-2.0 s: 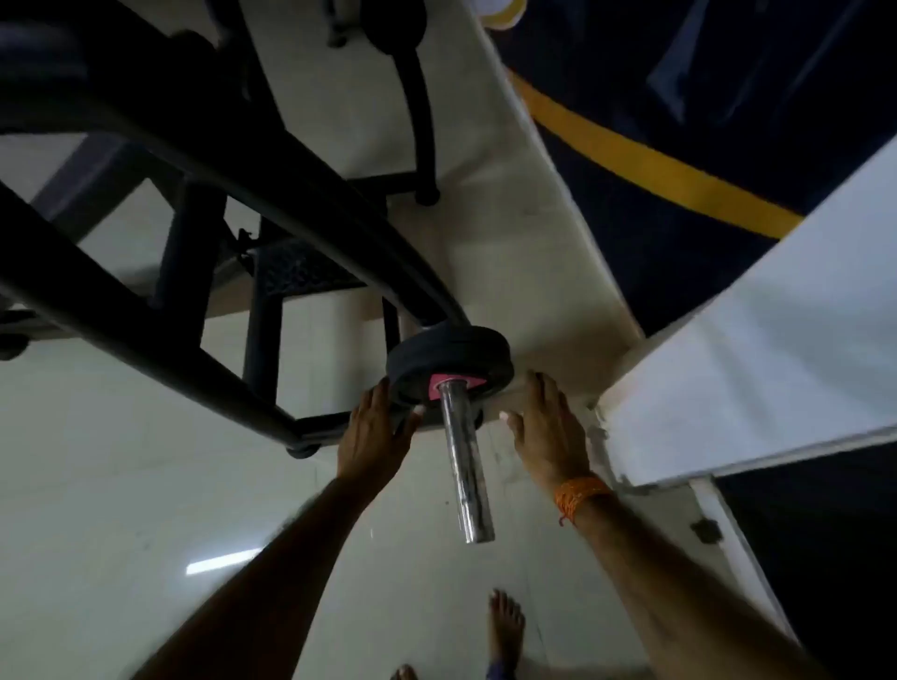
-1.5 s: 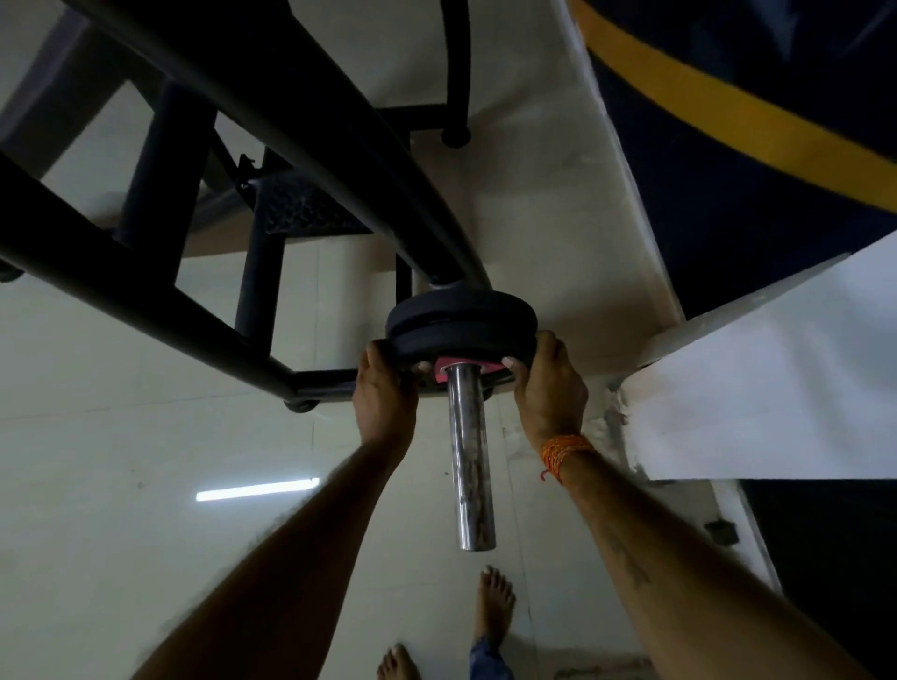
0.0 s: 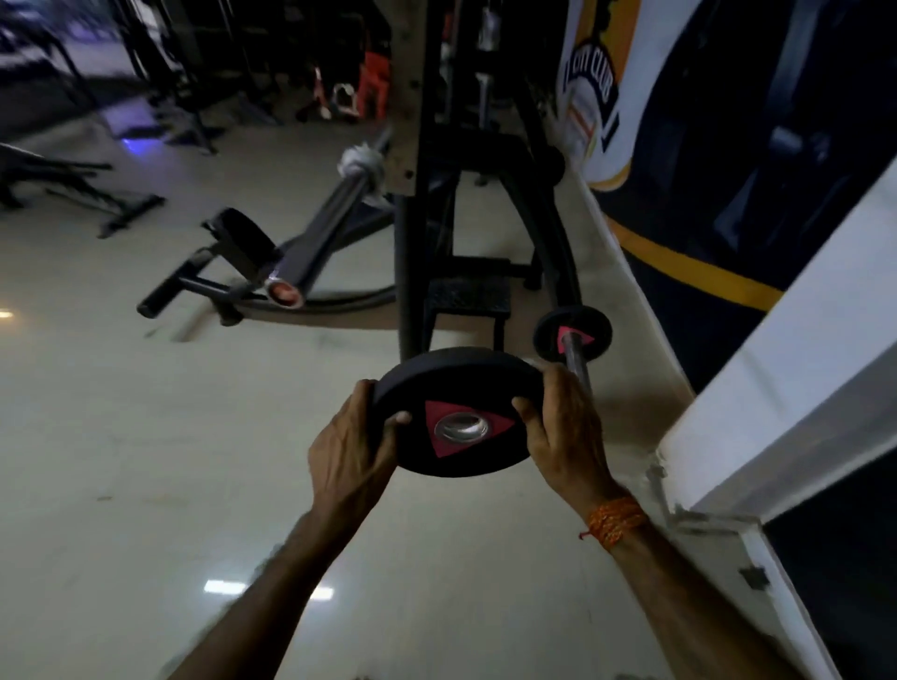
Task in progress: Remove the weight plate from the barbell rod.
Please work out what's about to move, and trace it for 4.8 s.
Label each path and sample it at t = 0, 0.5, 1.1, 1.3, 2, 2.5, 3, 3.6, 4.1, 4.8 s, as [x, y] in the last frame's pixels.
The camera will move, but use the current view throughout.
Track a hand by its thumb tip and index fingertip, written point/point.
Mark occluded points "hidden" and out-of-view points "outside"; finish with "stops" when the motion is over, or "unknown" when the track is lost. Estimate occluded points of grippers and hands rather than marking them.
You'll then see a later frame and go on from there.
black weight plate with pink triangle: [458, 416] [281, 320] [279, 283] [293, 259] [346, 185] [353, 176] stops
left hand: [401, 412]/[381, 401] [207, 301]/[200, 287] [219, 256]/[217, 250] [243, 234]/[236, 215] [318, 207]/[290, 132] [330, 198]/[300, 125] [311, 180]/[291, 134] [507, 284]/[496, 243] [562, 301]/[546, 282] [561, 317]/[553, 314]
right hand: [516, 388]/[528, 373] [323, 286]/[355, 272] [317, 254]/[351, 247] [326, 238]/[357, 210] [374, 205]/[372, 134] [380, 200]/[379, 128] [365, 193]/[385, 140] [562, 283]/[579, 264] [609, 318]/[622, 299] [595, 324]/[600, 320]

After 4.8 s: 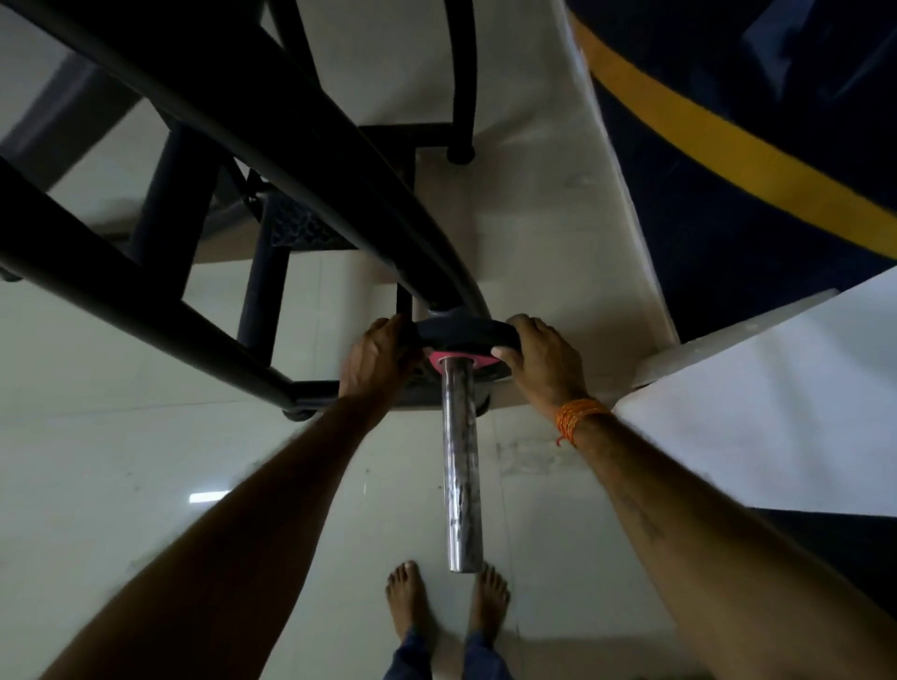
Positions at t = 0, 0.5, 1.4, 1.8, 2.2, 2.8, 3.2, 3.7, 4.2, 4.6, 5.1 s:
black weight plate with pink triangle: [460, 346] [464, 441] outside hidden hidden hidden hidden outside outside outside outside
left hand: [424, 348]/[410, 339] [422, 445]/[412, 433] unknown
right hand: [496, 349]/[509, 331] [506, 446]/[514, 420] unknown

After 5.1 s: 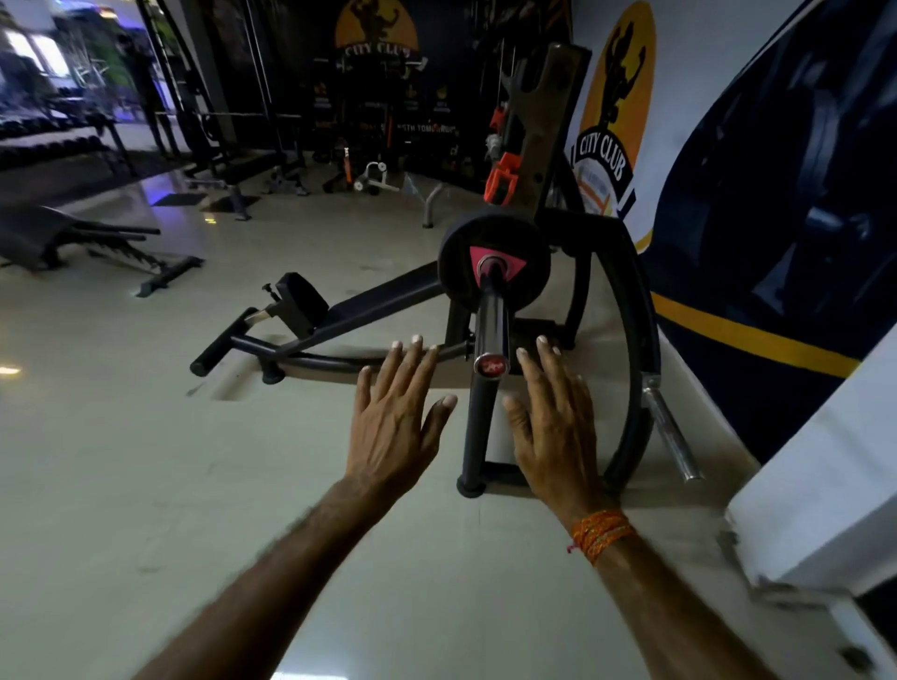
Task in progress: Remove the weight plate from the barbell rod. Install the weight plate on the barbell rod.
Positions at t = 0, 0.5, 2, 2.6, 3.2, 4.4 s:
left hand: [449, 394]/[429, 344] [245, 430]/[231, 390] [21, 255]/[13, 252] [30, 205]/[25, 204] [114, 176]/[119, 175] [309, 149]/[319, 151]
right hand: [511, 393]/[524, 352] [311, 427]/[328, 393] [76, 254]/[88, 251] [83, 209]/[94, 209] [147, 184]/[159, 185] [317, 156]/[328, 161]

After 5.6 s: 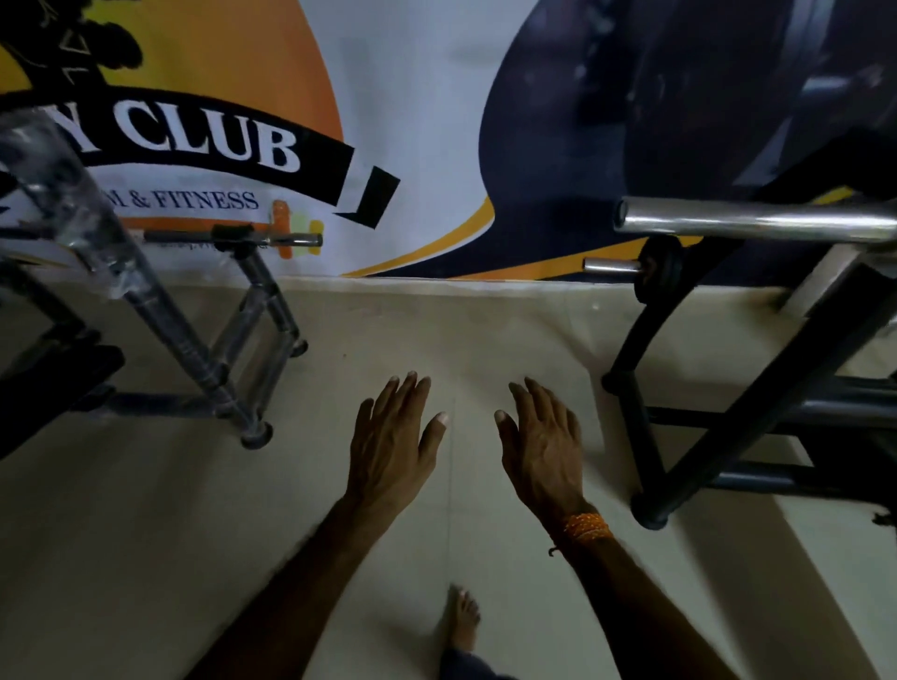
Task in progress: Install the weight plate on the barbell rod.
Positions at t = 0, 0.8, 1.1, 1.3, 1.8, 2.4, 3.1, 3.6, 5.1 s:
black weight plate with pink triangle: [652, 269] [652, 269] [652, 269] [652, 269] [652, 269] [647, 274] [573, 271] [521, 228] [662, 250]
left hand: [441, 413]/[424, 376] [500, 221]/[501, 211] [542, 200]/[544, 193] [565, 192]/[569, 191] [620, 216]/[628, 216] [643, 242]/[647, 243] [573, 241]/[572, 242] [521, 173]/[533, 181] [622, 129]/[656, 153]
right hand: [500, 413]/[512, 393] [537, 232]/[556, 230] [576, 208]/[592, 218] [596, 218]/[616, 216] [640, 236]/[662, 238] [647, 266]/[660, 272] [579, 256]/[580, 256] [521, 205]/[532, 212] [655, 209]/[683, 209]

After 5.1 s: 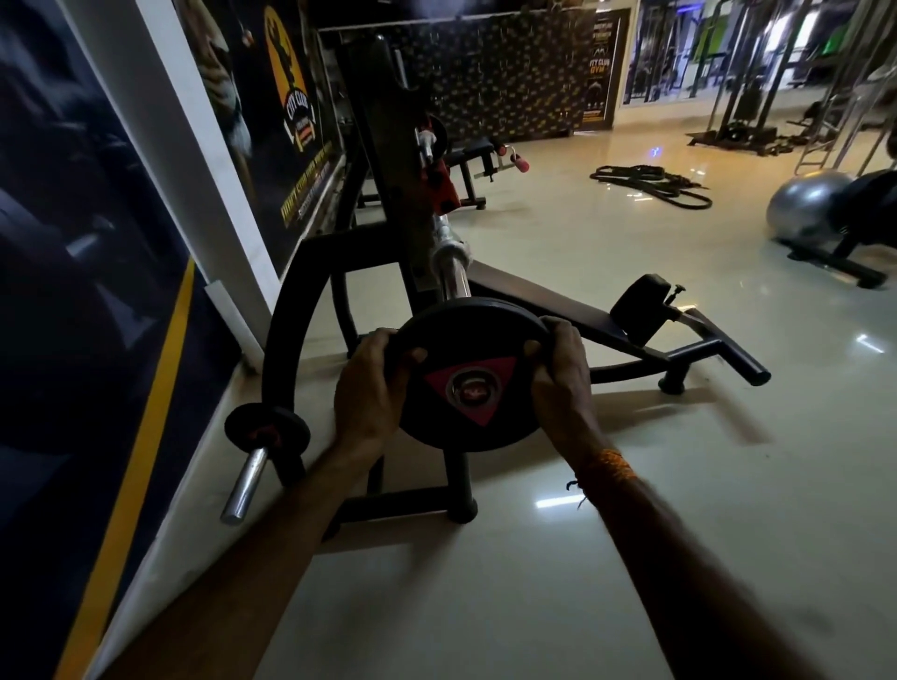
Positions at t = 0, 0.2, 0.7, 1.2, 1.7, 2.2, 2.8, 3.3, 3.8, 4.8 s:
black weight plate with pink triangle: [472, 377] [465, 353] [459, 296] [454, 270] stops
black weight plate with pink triangle: [266, 433] [266, 433] [266, 433] [266, 433] [266, 433] [266, 433] [266, 433] [266, 433] [264, 426] [217, 545]
left hand: [425, 344]/[408, 337] [422, 322]/[403, 297] [410, 298]/[405, 229] [413, 267]/[409, 207] [413, 267]/[402, 209] [365, 321]/[337, 276] [150, 434]/[143, 413] [176, 434]/[167, 418] [231, 419]/[229, 412] [173, 530]/[176, 534]
right hand: [533, 349]/[527, 332] [516, 326]/[518, 294] [480, 288]/[497, 225] [472, 256]/[481, 212] [475, 255]/[491, 212] [395, 289]/[408, 251] [233, 410]/[250, 380] [240, 416]/[256, 398] [277, 418]/[285, 411] [238, 528]/[243, 527]

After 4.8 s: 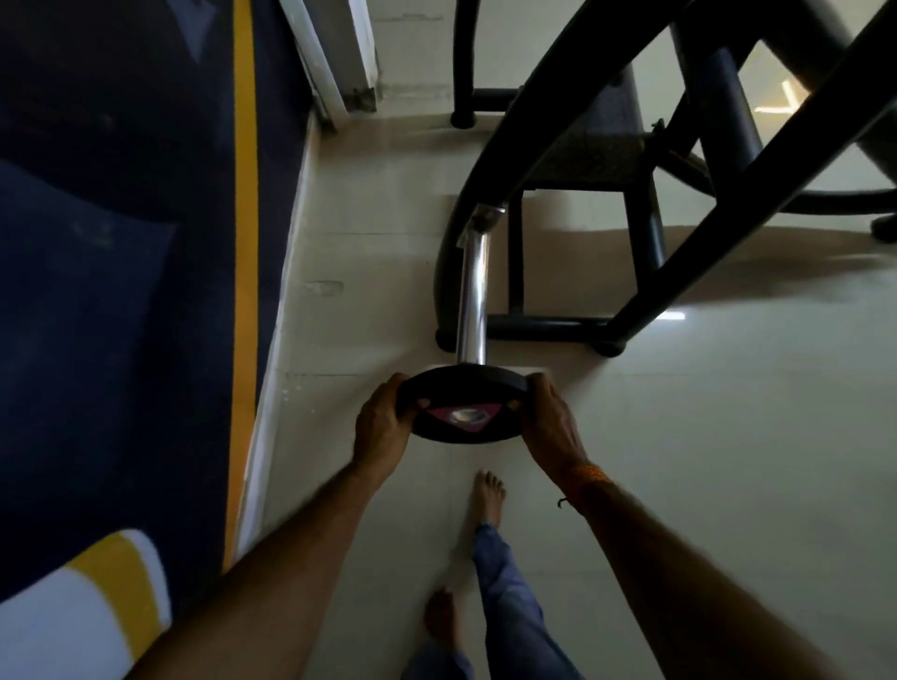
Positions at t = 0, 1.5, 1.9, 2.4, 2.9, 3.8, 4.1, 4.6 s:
black weight plate with pink triangle: [467, 407] outside outside outside outside outside outside outside

